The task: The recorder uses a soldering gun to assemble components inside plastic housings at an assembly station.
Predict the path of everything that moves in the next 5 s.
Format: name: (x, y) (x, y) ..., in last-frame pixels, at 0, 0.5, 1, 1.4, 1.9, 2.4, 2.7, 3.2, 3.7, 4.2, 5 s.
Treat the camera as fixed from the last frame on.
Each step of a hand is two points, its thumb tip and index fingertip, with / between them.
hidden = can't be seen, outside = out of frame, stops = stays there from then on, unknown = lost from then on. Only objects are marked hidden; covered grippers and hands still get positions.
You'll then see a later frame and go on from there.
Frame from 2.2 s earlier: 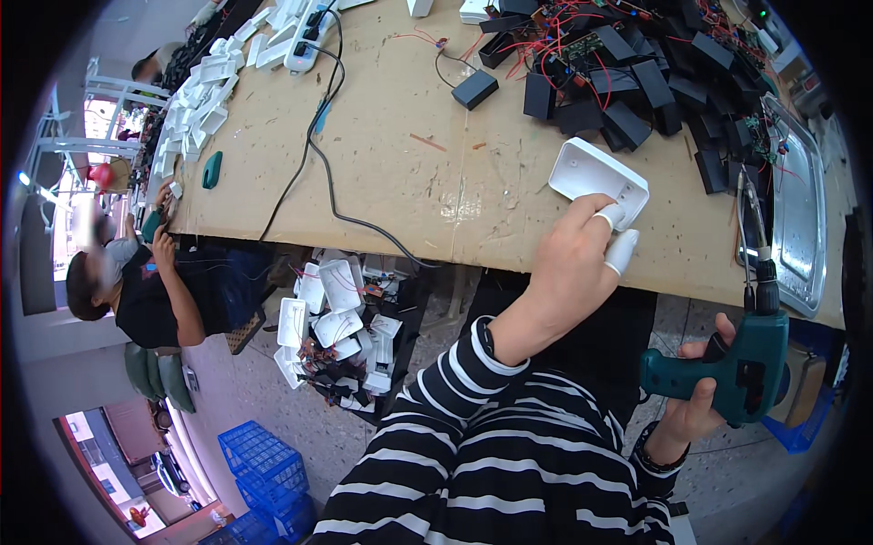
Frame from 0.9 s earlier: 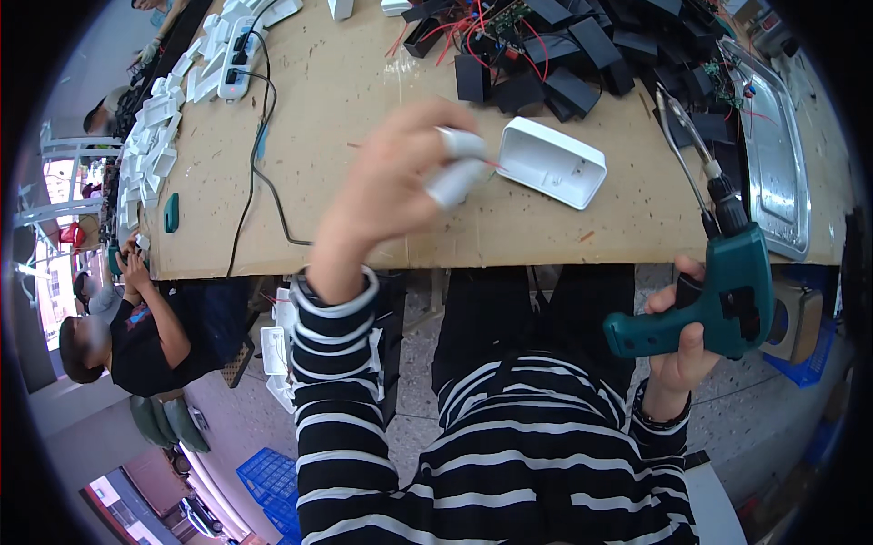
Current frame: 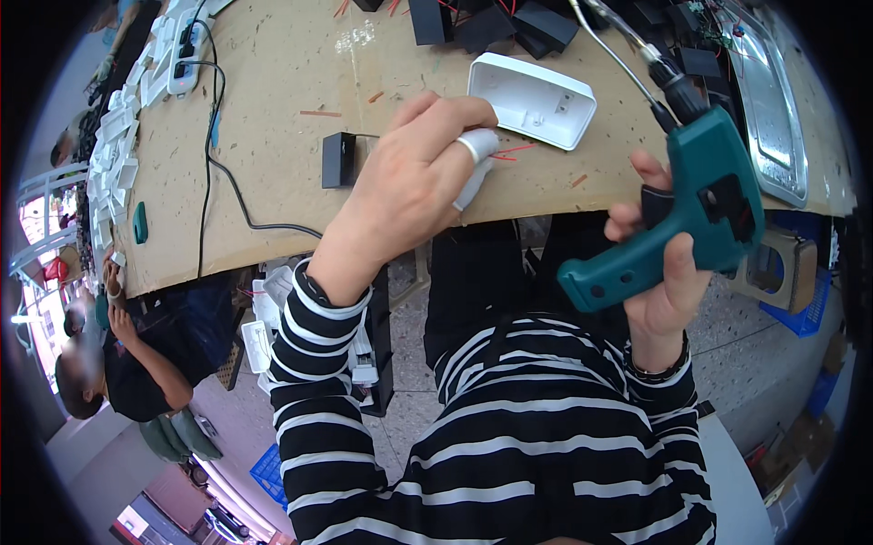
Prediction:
green soldering gun: (707, 198) (668, 152) (670, 150) (722, 285) (652, 294) (643, 283) (643, 271) (644, 261) stops
white plastic housing: (532, 101) (534, 98) (527, 95) (527, 95) (528, 86) stops
black module with circuit board and red wires: (338, 159) (365, 183) (375, 184) (369, 178) stops
left hand: (478, 164)/(479, 146) (509, 157)/(529, 123) (528, 158)/(530, 140) (518, 131)/(512, 116) (523, 102)/(513, 88) (522, 101)/(509, 89) (529, 102)/(517, 90) stops
right hand: (685, 237)/(676, 150) (667, 173)/(637, 116) (667, 181)/(642, 117) (680, 324)/(692, 236) (591, 338)/(610, 266) (578, 326)/(603, 257) (579, 311)/(610, 244) (575, 305)/(613, 236) (574, 306)/(604, 253) (574, 305)/(603, 254) (574, 307)/(621, 233)

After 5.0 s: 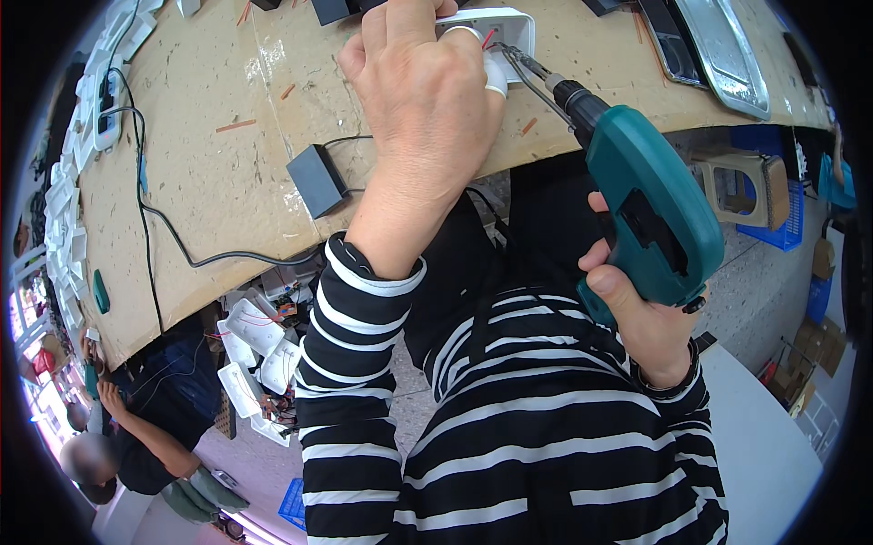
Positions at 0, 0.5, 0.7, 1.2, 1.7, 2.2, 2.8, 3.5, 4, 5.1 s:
green soldering gun: (653, 206) (653, 206) (652, 210) (704, 248) (718, 240) (719, 237) (670, 252) (663, 216) (657, 201) (660, 194)
left hand: (485, 52)/(473, 43) (489, 54)/(473, 44) (487, 53)/(470, 46) (484, 51)/(471, 41) (468, 89)/(463, 61) (475, 76)/(478, 56) (470, 54)/(467, 40) (505, 31)/(500, 21) stops
right hand: (584, 279)/(619, 186) (583, 282)/(616, 188) (583, 287)/(617, 192) (633, 315)/(660, 199) (655, 302)/(680, 190) (662, 297)/(682, 191) (605, 321)/(621, 227) (592, 288)/(617, 193) (589, 270)/(608, 187) (588, 263)/(619, 209)

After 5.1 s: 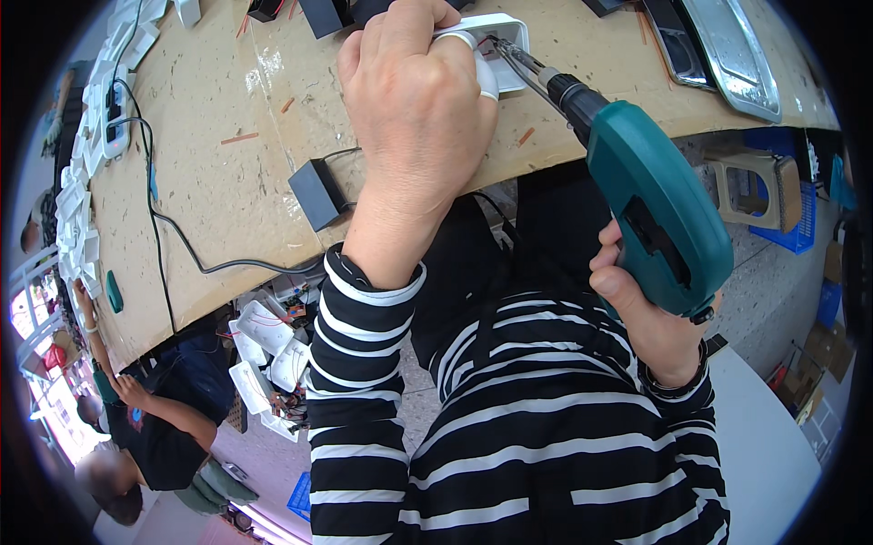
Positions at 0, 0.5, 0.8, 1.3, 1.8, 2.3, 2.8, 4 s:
right hand: (583, 276)/(617, 222) (586, 282)/(619, 193) (584, 286)/(617, 194) (582, 280)/(613, 191) (585, 277)/(612, 206) (585, 273)/(614, 195) (581, 284)/(613, 197) (580, 282)/(607, 196)

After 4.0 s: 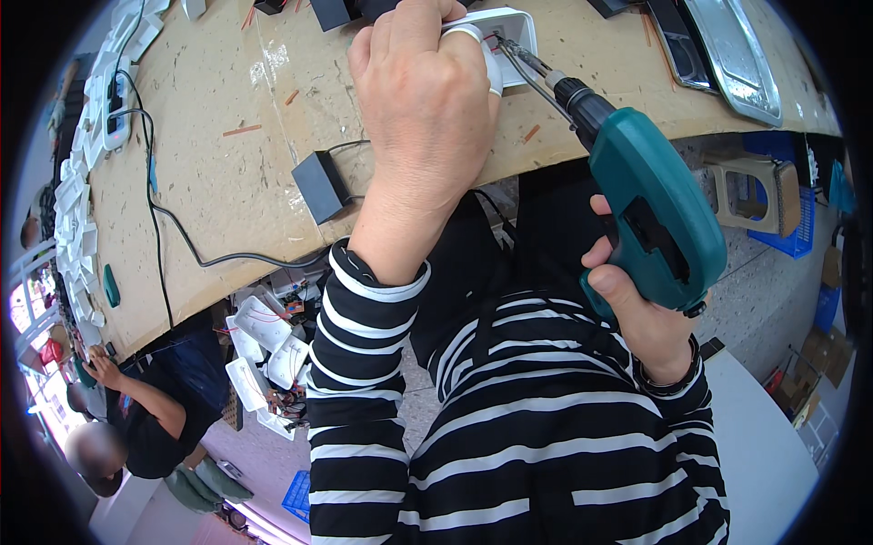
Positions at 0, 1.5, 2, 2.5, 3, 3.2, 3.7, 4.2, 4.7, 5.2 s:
green soldering gun: (656, 210) (720, 250) (744, 246) (735, 234) (742, 188) (734, 143) (699, 125) (733, 154) (718, 125) (720, 83)
white plastic housing: hidden (476, 36) (140, 419) (228, 341) (218, 358) (218, 358) (218, 358) (218, 358) hidden hidden
black module with circuit board and red wires: hidden (319, 183) (254, 328) hidden hidden hidden hidden hidden hidden hidden
right hand: (584, 281)/(612, 194) (655, 308)/(683, 197) (700, 292)/(724, 189) (693, 280)/(716, 175) (708, 241)/(703, 126) (708, 208)/(676, 100) (685, 198)/(641, 82) (707, 231)/(682, 96) (698, 191)/(666, 82) (701, 115)/(683, 64)

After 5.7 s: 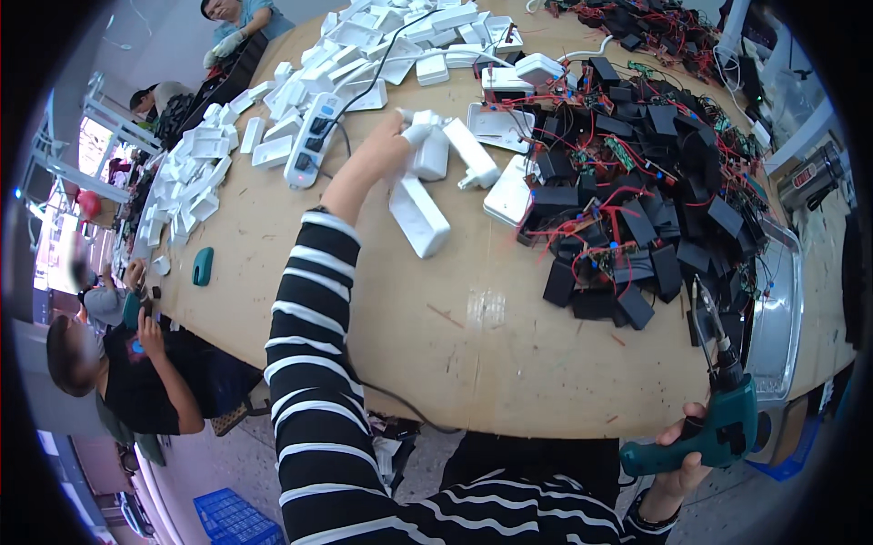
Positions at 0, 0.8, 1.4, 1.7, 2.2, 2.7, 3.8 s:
green soldering gun: (724, 424) (728, 460) (720, 483) (720, 489) (717, 493) (722, 493) (638, 443)
white plastic housing: (419, 215) (471, 279) (522, 332) (518, 353) (578, 384) (573, 391) (573, 391)
white plastic housing: (471, 151) (452, 235) stops
white plastic housing: (430, 153) (430, 207) (419, 186) stops
left hand: (428, 129)/(415, 127) (446, 252)/(433, 214) (493, 332)/(500, 287) (493, 340)/(487, 312) (564, 371)/(575, 350) (587, 197)/(598, 178) (529, 412)/(536, 398)
right hand: (694, 457)/(710, 395) (694, 495)/(716, 429) (689, 515)/(714, 453) (690, 519)/(716, 458) (685, 521)/(713, 462) (690, 521)/(720, 463) (626, 479)/(616, 408)

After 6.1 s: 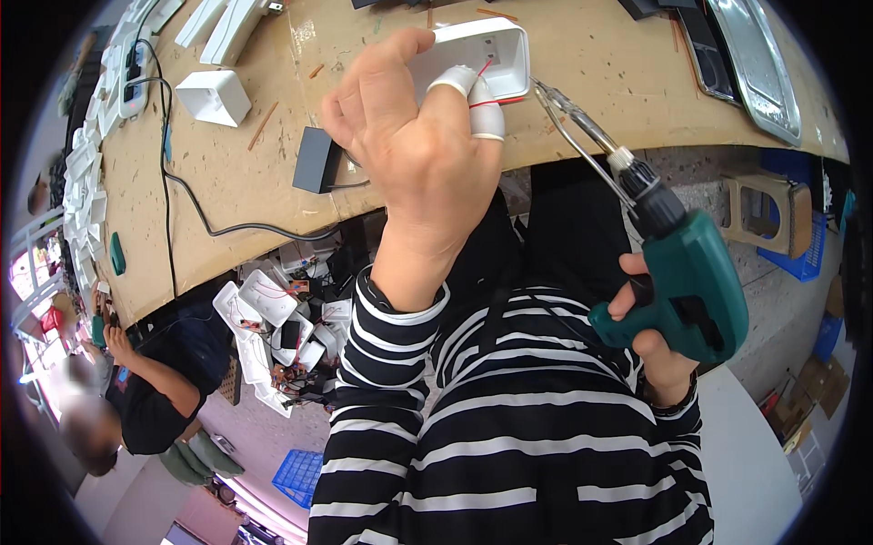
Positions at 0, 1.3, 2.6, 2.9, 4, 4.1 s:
green soldering gun: (693, 289) (655, 241) (660, 227) (657, 227) stops
left hand: (477, 95)/(458, 86) (478, 86)/(472, 65) stops
right hand: (651, 344)/(650, 247) (589, 297)/(615, 207) (589, 291)/(614, 228) (585, 294)/(614, 221) (585, 296)/(622, 205) (582, 295)/(617, 207)

